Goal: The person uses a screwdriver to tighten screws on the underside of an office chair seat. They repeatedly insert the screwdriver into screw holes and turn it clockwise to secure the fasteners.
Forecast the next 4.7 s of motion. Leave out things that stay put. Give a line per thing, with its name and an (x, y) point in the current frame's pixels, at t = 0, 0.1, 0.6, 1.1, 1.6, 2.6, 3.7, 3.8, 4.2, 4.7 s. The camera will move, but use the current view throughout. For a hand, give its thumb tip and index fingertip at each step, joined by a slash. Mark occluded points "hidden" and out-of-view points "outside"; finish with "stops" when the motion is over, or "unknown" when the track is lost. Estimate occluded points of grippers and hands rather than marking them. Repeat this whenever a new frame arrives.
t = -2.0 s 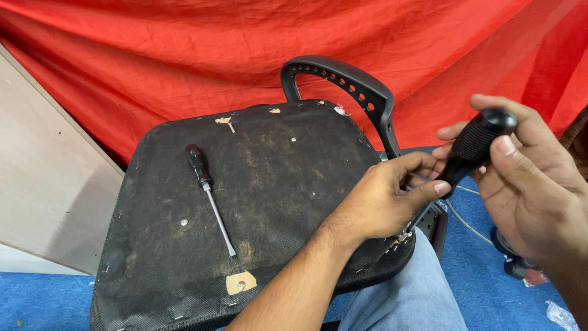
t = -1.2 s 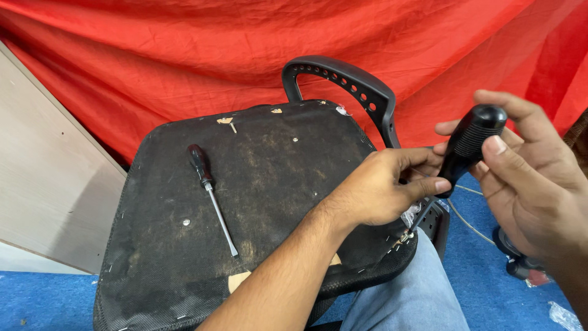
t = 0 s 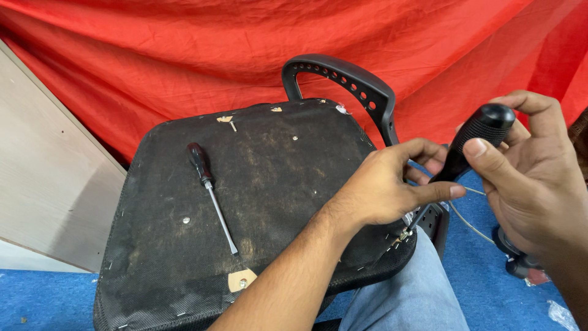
left hand: (462, 196)/(443, 160) (460, 197)/(440, 168) (452, 191)/(455, 166) (456, 192)/(461, 172) (460, 203)/(449, 181) (455, 189)/(463, 170) (460, 194)/(450, 177) (459, 190)/(465, 172) (456, 193)/(455, 167) (444, 181)/(459, 165)
right hand: (475, 143)/(496, 102) (470, 147)/(496, 104) (493, 141)/(494, 105) (506, 141)/(500, 97) (483, 145)/(495, 110) (509, 142)/(490, 107) (483, 144)/(509, 111) (503, 143)/(510, 105) (484, 144)/(512, 106) (495, 139)/(492, 93)

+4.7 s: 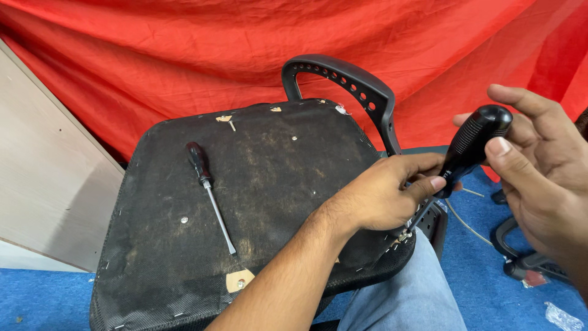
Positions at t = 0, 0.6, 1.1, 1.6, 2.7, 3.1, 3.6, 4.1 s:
short black-handled screwdriver: (458, 164) (463, 167) (456, 156) (389, 172) (312, 198) stops
long flathead screwdriver with dark handle: (208, 188) (208, 188) (208, 188) (208, 188) (208, 188) (208, 188) (216, 194) (301, 159)
left hand: (445, 182)/(460, 166) (458, 192)/(452, 191) (455, 185)/(450, 154) (372, 184)/(376, 162) (263, 207)/(265, 194) (230, 212)/(214, 205) (237, 206)/(239, 219) (317, 180)/(326, 192)
right hand: (498, 140)/(495, 94) (485, 143)/(507, 102) (481, 126)/(493, 82) (410, 183)/(432, 156) (281, 225)/(280, 198) (244, 229)/(239, 208) (248, 226)/(243, 208) (308, 154)/(300, 161)

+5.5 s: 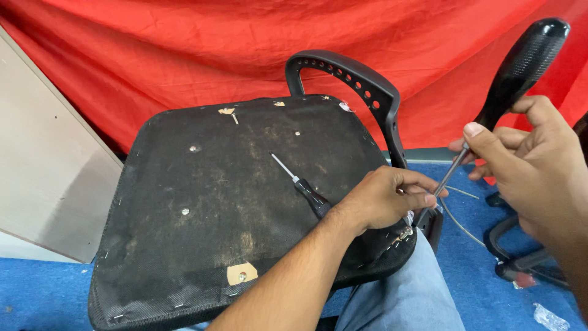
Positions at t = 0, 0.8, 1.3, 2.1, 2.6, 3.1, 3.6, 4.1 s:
long flathead screwdriver with dark handle: (478, 131) (481, 139) (474, 150) (484, 151) (483, 148) (483, 148) (488, 145) (489, 146)
left hand: (436, 200)/(442, 191) (431, 212)/(439, 205) (427, 212)/(435, 208) (488, 177)/(485, 144) (486, 169)/(484, 152) (507, 166)/(488, 143) (493, 163)/(490, 142) (493, 164)/(487, 143)
right hand: (476, 126)/(491, 116) (468, 144)/(483, 125) (533, 107)/(527, 65) (518, 119)/(558, 68) (558, 100)/(560, 49) (532, 99)/(559, 61) (551, 98)/(568, 47) (558, 96)/(562, 54)

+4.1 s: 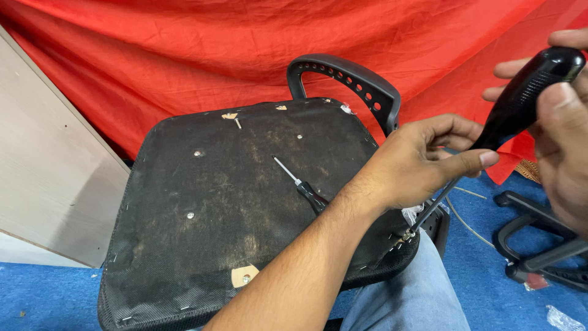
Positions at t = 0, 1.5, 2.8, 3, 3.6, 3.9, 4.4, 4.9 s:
left hand: (492, 160)/(486, 140) (491, 161)/(478, 145) (488, 163)/(489, 144) (500, 169)/(482, 140) (481, 163)/(487, 145) (491, 168)/(476, 147) (478, 164)/(478, 146) (480, 159)/(479, 149)
right hand: (552, 92)/(554, 51) (522, 97)/(552, 57) (546, 93)/(552, 48) (534, 98)/(553, 60) (567, 92)/(564, 48) (538, 98)/(554, 66) (561, 91)/(555, 49) (570, 85)/(547, 54)

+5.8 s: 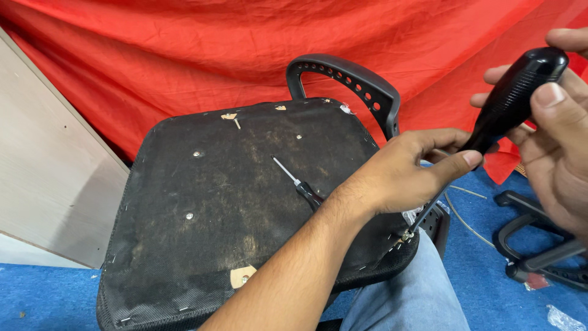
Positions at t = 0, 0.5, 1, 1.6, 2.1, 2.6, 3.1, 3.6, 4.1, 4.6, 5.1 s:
left hand: (481, 160)/(483, 149) (484, 162)/(475, 143) (494, 180)/(477, 146) (487, 167)/(482, 147) (497, 164)/(485, 141) (500, 168)/(481, 138) (491, 158)/(490, 136) (496, 167)/(481, 142) (482, 156)/(481, 137) (483, 159)/(478, 139) (494, 162)/(477, 140)
right hand: (553, 91)/(553, 39) (546, 92)/(541, 63) (518, 104)/(545, 64) (549, 89)/(548, 45) (539, 92)/(549, 51) (539, 96)/(551, 50) (564, 93)/(563, 37) (528, 97)/(543, 58) (528, 98)/(546, 54) (549, 87)/(549, 41) (512, 99)/(543, 64)

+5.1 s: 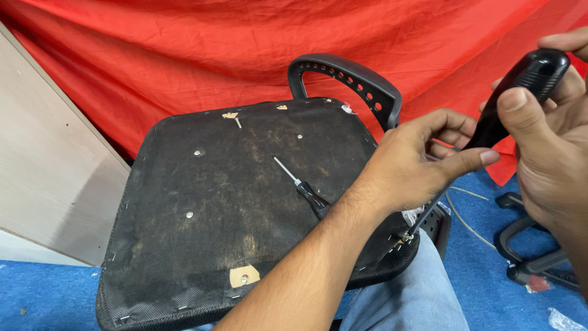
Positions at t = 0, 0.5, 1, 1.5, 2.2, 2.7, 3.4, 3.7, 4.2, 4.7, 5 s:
left hand: (493, 161)/(476, 139) (486, 152)/(484, 131) (497, 148)/(485, 130) (504, 159)/(477, 139) (509, 163)/(481, 129) (500, 153)/(485, 135) (487, 152)/(479, 138) (497, 148)/(479, 124) (493, 149)/(483, 130) (503, 159)/(481, 139) (493, 150)/(488, 132)
right hand: (511, 97)/(542, 63) (549, 77)/(542, 43) (560, 66)/(533, 41) (541, 81)/(539, 61) (557, 78)/(550, 57) (585, 70)/(544, 49) (581, 60)/(543, 44) (559, 77)/(544, 59) (577, 69)/(539, 38) (540, 79)/(535, 52) (572, 76)/(546, 34)

